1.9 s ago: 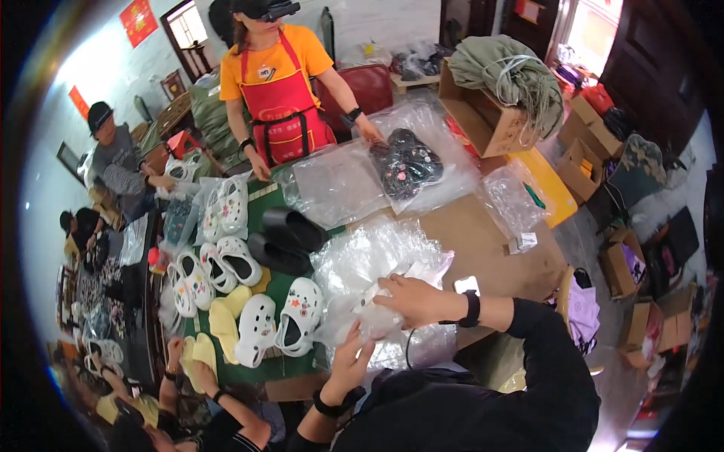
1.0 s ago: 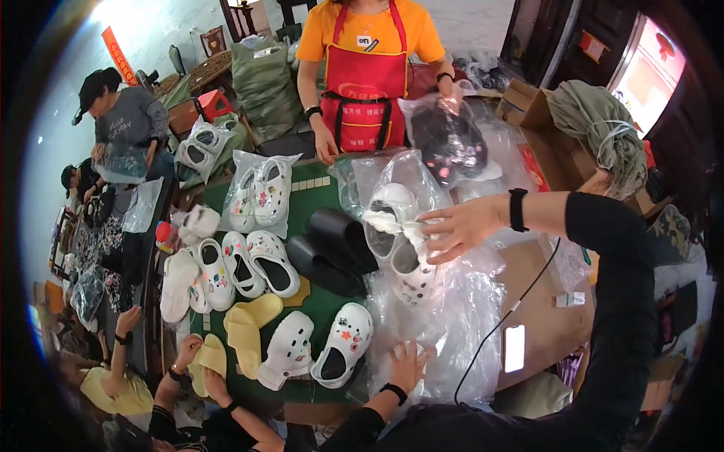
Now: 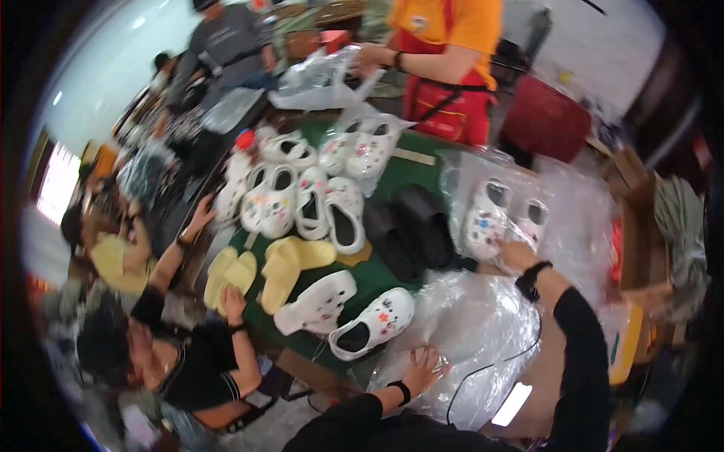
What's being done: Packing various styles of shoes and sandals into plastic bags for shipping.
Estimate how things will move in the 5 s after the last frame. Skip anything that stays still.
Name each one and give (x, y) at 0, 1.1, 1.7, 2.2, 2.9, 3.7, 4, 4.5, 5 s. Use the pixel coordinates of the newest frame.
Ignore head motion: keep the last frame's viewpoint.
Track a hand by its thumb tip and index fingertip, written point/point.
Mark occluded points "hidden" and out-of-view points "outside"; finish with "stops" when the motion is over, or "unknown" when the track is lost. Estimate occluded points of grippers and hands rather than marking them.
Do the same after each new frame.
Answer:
bagged pair of white clogs with charms: (503, 221) (281, 114) stops
white clog with charms: (317, 303) (317, 303) (317, 303) (315, 301) (327, 307) (316, 227) (313, 194) (291, 178) (298, 187)
white clog with charms: (373, 323) (373, 323) (373, 323) (372, 325) (371, 326) (354, 255) (347, 224) (317, 197) (315, 205)
left hand: (433, 376)/(448, 362) (429, 377)/(440, 353) (371, 341)/(353, 332) (330, 311)/(328, 312) (315, 302)/(327, 299) unknown
right hand: (501, 254)/(498, 238) (439, 377)/(440, 365) (428, 384)/(434, 372) (362, 335)/(391, 306) (390, 328)/(402, 306) (407, 363)/(419, 348) (407, 379)/(421, 366) (415, 387)/(430, 374) (401, 378)/(413, 363)

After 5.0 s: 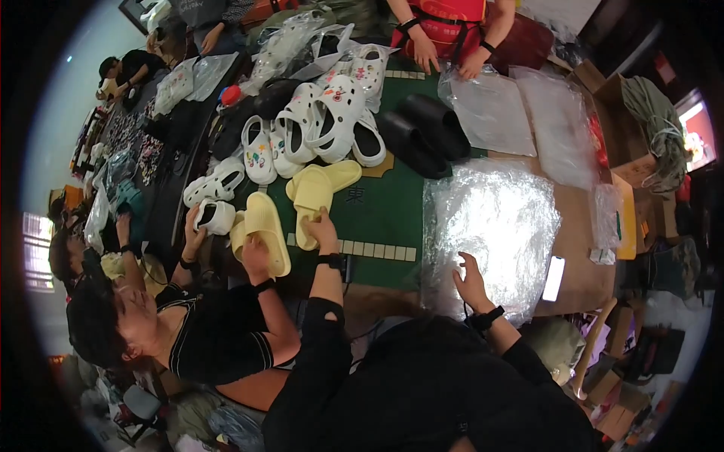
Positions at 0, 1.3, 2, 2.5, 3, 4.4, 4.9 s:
yellow slide sandal: (311, 203) (493, 239) (489, 255) (491, 252) (484, 233) (540, 223) (539, 247)
yellow slide sandal: (339, 176) (468, 239) (467, 249) (467, 249) (465, 250) (535, 251) (532, 271)
left hand: (322, 208)/(311, 213) (501, 256)/(500, 257) (471, 308)/(473, 294) (462, 306)/(462, 295) (465, 310)/(466, 301) (470, 274)/(481, 254) (460, 278)/(472, 266)
right hand: (454, 273)/(460, 254) (480, 270)/(473, 255) (523, 305)/(520, 298) (494, 279)/(495, 266) (469, 274)/(463, 255) (556, 255)/(550, 239) (550, 271)/(545, 256)

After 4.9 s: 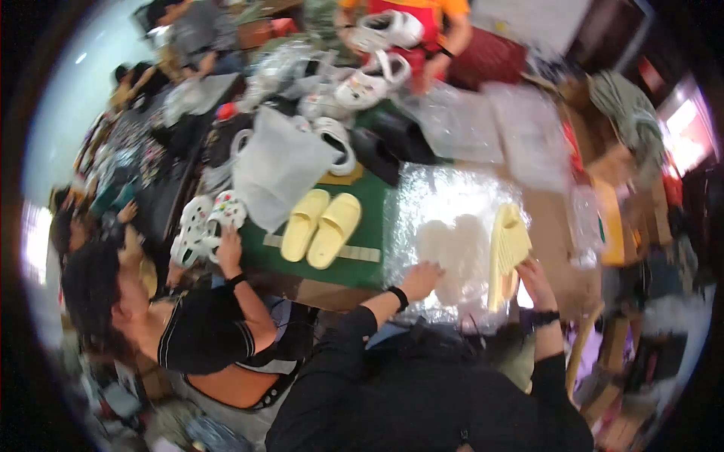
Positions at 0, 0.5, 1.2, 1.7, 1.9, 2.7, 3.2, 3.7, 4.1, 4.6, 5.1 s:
yellow slide sandal: (510, 249) (452, 339) (481, 290) (468, 278) (470, 280) (470, 261) (460, 230) (452, 238) stops
yellow slide sandal: (499, 269) (455, 299) (447, 309) (434, 296) (433, 292) (423, 250) (419, 228) (417, 249) stops
clear plastic bag: (447, 243) (453, 230) (462, 231) (468, 228) (469, 233) (478, 238) (476, 239) (456, 246) stops
left hand: (430, 281)/(442, 270) (430, 266)/(435, 264) (454, 267)/(463, 255) (457, 271)/(472, 251) (468, 268)/(480, 250) (481, 289)/(500, 275) (484, 297)/(499, 282) (439, 289)/(437, 259) (431, 291)/(431, 262) stops
right hand: (518, 269)/(514, 255) (483, 333)/(473, 326) (478, 310)/(479, 307) (467, 310)/(466, 300) (469, 310)/(469, 301) (467, 296)/(470, 284) (458, 277)/(464, 253) (466, 286)/(467, 268) (472, 285)/(474, 269) (467, 293)/(467, 294) (467, 295)/(466, 297)

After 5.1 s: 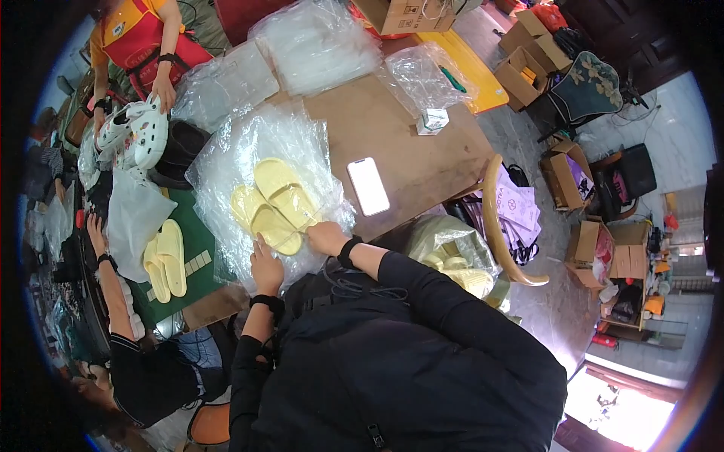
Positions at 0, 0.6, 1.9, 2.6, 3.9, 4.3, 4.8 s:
clear plastic bag: (271, 201) (271, 201) (270, 202) (269, 202) (241, 195) (269, 191) (279, 192)
left hand: (275, 260)/(257, 234) (276, 261)/(257, 234) (274, 261)/(257, 235) (274, 261)/(256, 235) (260, 244)/(259, 228) (266, 248)/(269, 234) (275, 225)/(280, 209)
right hand: (314, 238)/(317, 239) (313, 238)/(316, 239) (312, 238)/(315, 239) (311, 239)/(314, 238) (249, 235)/(248, 221) (274, 229)/(276, 223) (320, 223)/(325, 218)

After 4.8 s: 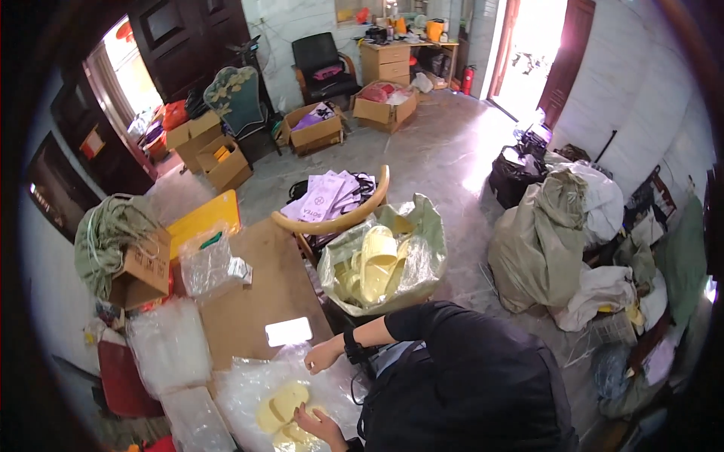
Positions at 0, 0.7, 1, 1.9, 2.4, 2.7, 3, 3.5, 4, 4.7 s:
clear plastic bag: (288, 405) (307, 368) (310, 365) hidden hidden hidden hidden (298, 418) stops
left hand: (315, 412)/(302, 406) (339, 366)/(328, 355) (347, 365)/(336, 353) (360, 358)/(352, 346) (352, 340)/(345, 329) (344, 343)/(336, 334) (336, 355)/(326, 349) (362, 404)/(357, 399) (351, 407)/(349, 407) (396, 432)/(375, 451)
right hand: (312, 376)/(310, 371) (340, 374)/(338, 369) (352, 371)/(351, 366) (385, 358)/(385, 354) (399, 344)/(398, 340) (409, 344)/(408, 341) (410, 347)/(409, 343) (336, 382)/(328, 375) (295, 384)/(294, 386) (329, 399)/(325, 397)

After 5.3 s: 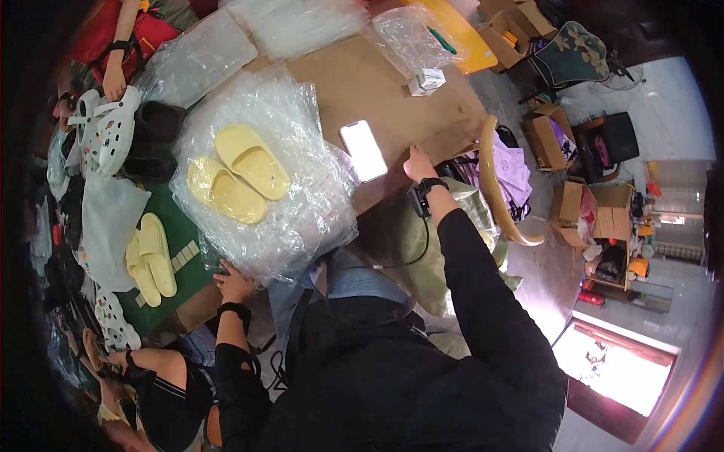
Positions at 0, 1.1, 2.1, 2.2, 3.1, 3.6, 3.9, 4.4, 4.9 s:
left hand: (251, 279)/(219, 258) (251, 274)/(215, 257) (261, 271)/(228, 253) (261, 270)/(228, 252) (261, 268)/(228, 253) (258, 270)/(229, 253) (247, 282)/(215, 263) stops
right hand: (410, 158)/(413, 148) (402, 167)/(408, 146) (411, 165)/(415, 144) (411, 162)/(414, 141) (411, 163)/(415, 140) (408, 164)/(411, 143) (394, 165)/(400, 147) (400, 170)/(410, 147) (398, 170)/(409, 145)

